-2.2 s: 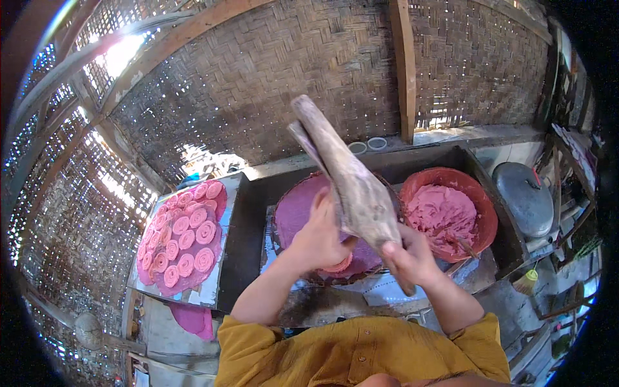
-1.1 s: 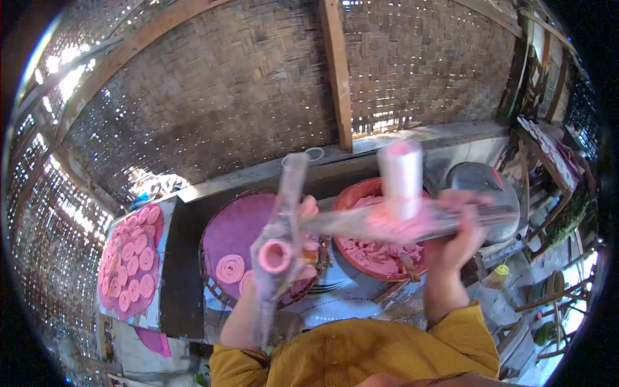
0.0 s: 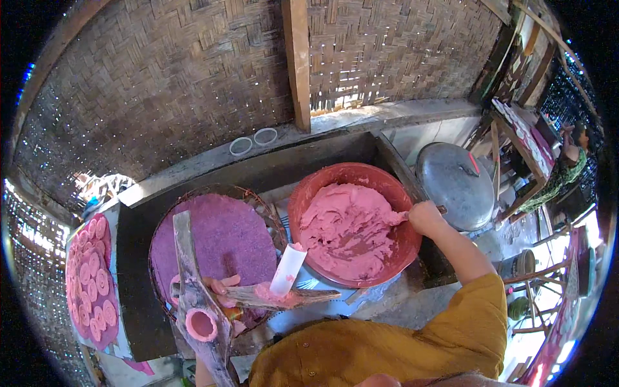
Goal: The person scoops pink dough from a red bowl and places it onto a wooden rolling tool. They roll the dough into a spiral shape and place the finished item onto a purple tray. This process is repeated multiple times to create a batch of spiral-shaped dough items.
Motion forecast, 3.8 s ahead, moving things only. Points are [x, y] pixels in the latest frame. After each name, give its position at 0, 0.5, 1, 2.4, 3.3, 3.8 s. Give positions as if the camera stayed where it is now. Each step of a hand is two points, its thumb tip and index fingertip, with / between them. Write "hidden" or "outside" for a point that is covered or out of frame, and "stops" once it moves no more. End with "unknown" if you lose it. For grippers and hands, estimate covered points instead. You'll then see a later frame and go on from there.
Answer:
wooden dough press with brass barrel: [201, 323] [213, 308] [294, 266] [314, 266] [276, 251] [312, 263]
wooden handle with white plunger: [276, 295] [282, 305] [321, 278] [305, 310] [303, 291] [307, 306]
wooden dough spatula: [401, 217] [393, 231] [363, 248] [361, 306] [382, 265] [357, 282]
left hand: [248, 320]/[224, 294] [251, 305]/[236, 287] [306, 267]/[298, 245] [321, 266]/[313, 245] [298, 258]/[292, 239] [322, 265]/[309, 240]
right hand: [413, 219]/[417, 219] [408, 233]/[410, 233] [397, 253]/[387, 255] [381, 294]/[377, 292] [405, 271]/[421, 244] [373, 283]/[387, 259]

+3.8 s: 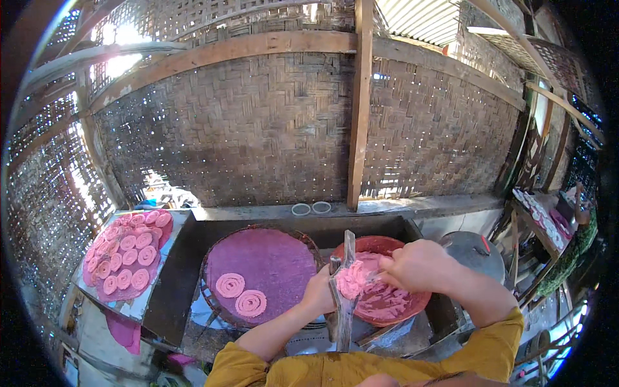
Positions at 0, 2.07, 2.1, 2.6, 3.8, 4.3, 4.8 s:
wooden dough press with brass barrel: [344, 285] [325, 257] [326, 258] [265, 252] [273, 289] [270, 269] [279, 260]
wooden handle with white plunger: [332, 319] [340, 297] [340, 297] [328, 292] [296, 282] [273, 243] [292, 232]
wooden dough spatula: [377, 274] [387, 272] [388, 264] [399, 291] [384, 305] stops
left hand: [352, 287]/[346, 269] [328, 257]/[328, 248] [328, 257]/[328, 248] [297, 266]/[293, 258] [285, 314]/[290, 286] [288, 280]/[285, 254] [292, 263]/[287, 242]
right hand: [386, 280]/[397, 267] [388, 285]/[395, 274] [388, 281]/[395, 271] [395, 289]/[392, 281] [294, 328]/[295, 289] [303, 245]/[290, 227] [311, 263]/[298, 270]

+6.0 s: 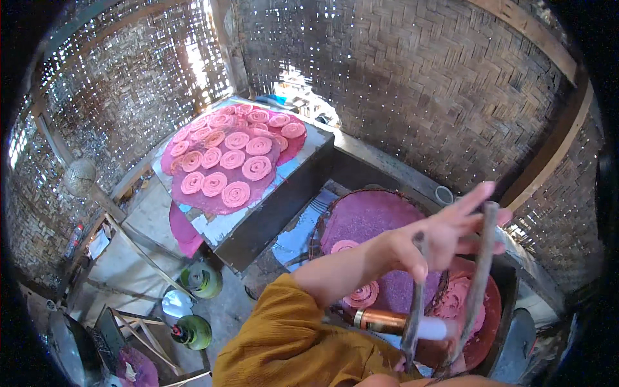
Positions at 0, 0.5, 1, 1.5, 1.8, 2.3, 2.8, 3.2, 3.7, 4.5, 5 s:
wooden dough press with brass barrel: [411, 324] [427, 294] [417, 292] [426, 287] [425, 297] [423, 301] [423, 266] [412, 263] [426, 265] [400, 270] [401, 255]
wooden handle with white plunger: [472, 310] [465, 282] [444, 282] [453, 284] [452, 294] [448, 299] [444, 279] [434, 275] [447, 278] [431, 272] [423, 244]
left hand: [426, 286]/[489, 186] [440, 212]/[451, 189] [402, 196]/[417, 205] [392, 190]/[418, 200] [390, 193]/[417, 207] [388, 201]/[414, 216] [402, 174]/[435, 194] [398, 254]/[396, 261] [377, 306]/[380, 290] [377, 182]/[409, 183] [368, 165]/[393, 157]
right hand: [456, 343]/[429, 318] [474, 337]/[449, 315] [458, 333]/[434, 313] [463, 352]/[446, 322] [456, 368]/[447, 342] [452, 373]/[448, 348] [437, 345]/[444, 318] [428, 332]/[432, 308] [434, 336]/[436, 310] [436, 330]/[422, 311] [441, 268]/[426, 285]

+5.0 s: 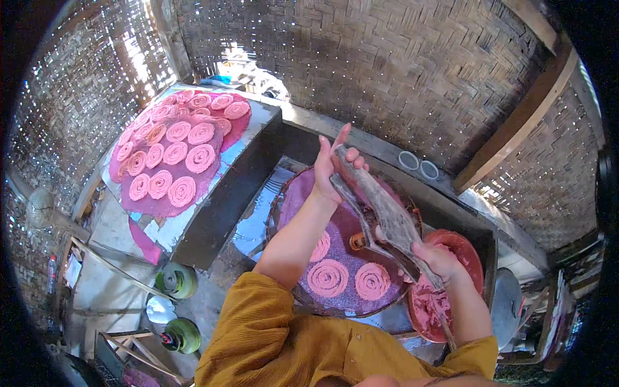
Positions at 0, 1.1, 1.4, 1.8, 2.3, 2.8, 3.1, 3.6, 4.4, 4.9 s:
wooden dough press with brass barrel: [368, 235] [371, 236] [335, 191] [362, 231] [372, 211] [383, 204] [388, 209] [390, 205] [310, 222] [230, 278]
wooden handle with white plunger: [392, 221] [403, 236] [392, 224] [401, 245] [405, 235] [409, 227] [413, 231] [415, 235] [326, 222] [209, 257]
left hand: [319, 139]/[347, 127] [317, 143]/[341, 120] [296, 121]/[317, 95] [322, 147]/[347, 130] [375, 201]/[382, 207] [365, 219]/[360, 222] [362, 222]/[352, 227] [355, 250]/[361, 232] [339, 226]/[338, 209] [215, 244]/[239, 237]
right hand: [414, 245]/[400, 263] [427, 284]/[425, 274] [416, 271]/[418, 259] [422, 290]/[421, 283] [421, 281]/[421, 272] [417, 271]/[414, 263] [420, 273]/[416, 266] [420, 276]/[416, 273] [380, 273]/[377, 256] [378, 288]/[376, 284]

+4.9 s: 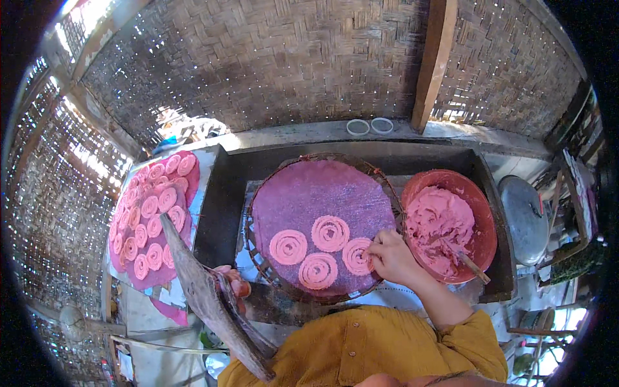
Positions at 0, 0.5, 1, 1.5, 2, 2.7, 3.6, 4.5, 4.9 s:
wooden dough press with brass barrel: [232, 305] [231, 306] [232, 304] [244, 306] [318, 243] [354, 232] [331, 231] [339, 236] [357, 220]
wooden handle with white plunger: [208, 295] [206, 295] [206, 295] [218, 297] [340, 235] [367, 217] [359, 226] [377, 240] [382, 220]
left hand: [207, 283]/[225, 269] [207, 288]/[225, 269] [206, 289]/[226, 269] [236, 288]/[240, 270] [330, 258]/[316, 229] [278, 164]/[302, 146] [245, 164]/[264, 142] [267, 166]/[286, 155] [290, 140]/[311, 129]
right hand: [373, 258]/[371, 255] [377, 250]/[372, 246] [406, 257]/[402, 248] [353, 299]/[359, 294] [371, 254]/[347, 280] [398, 222]/[394, 247] [405, 242]/[412, 243] [424, 257]/[431, 261] [416, 242]/[422, 244]

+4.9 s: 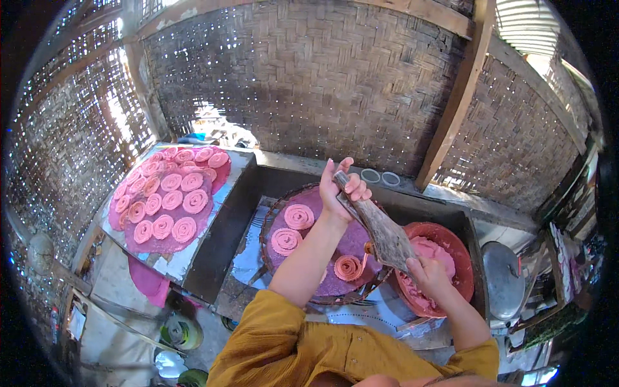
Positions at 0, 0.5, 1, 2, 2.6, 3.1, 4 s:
wooden dough press with brass barrel: [368, 235] [370, 236] [387, 226] [361, 285] [274, 250] [170, 266] [177, 201]
wooden handle with white plunger: [387, 238] [386, 234] [402, 230] [413, 277] [447, 244] [223, 252] [194, 243]
wooden dough spatula: [450, 305] [450, 305] [450, 305] [450, 305] [450, 305] [450, 305] [436, 298]
left hand: [332, 162]/[352, 157] [363, 234]/[366, 232] [347, 248]/[341, 252] [351, 281]/[351, 266] [295, 259]/[298, 231] [167, 263]/[172, 244] [193, 219]/[198, 205]
right hand: [410, 262]/[412, 270] [404, 261]/[402, 271] [415, 256]/[407, 269] [387, 293]/[400, 262] [497, 255]/[510, 241] [346, 273]/[357, 255] [439, 298]/[442, 295]

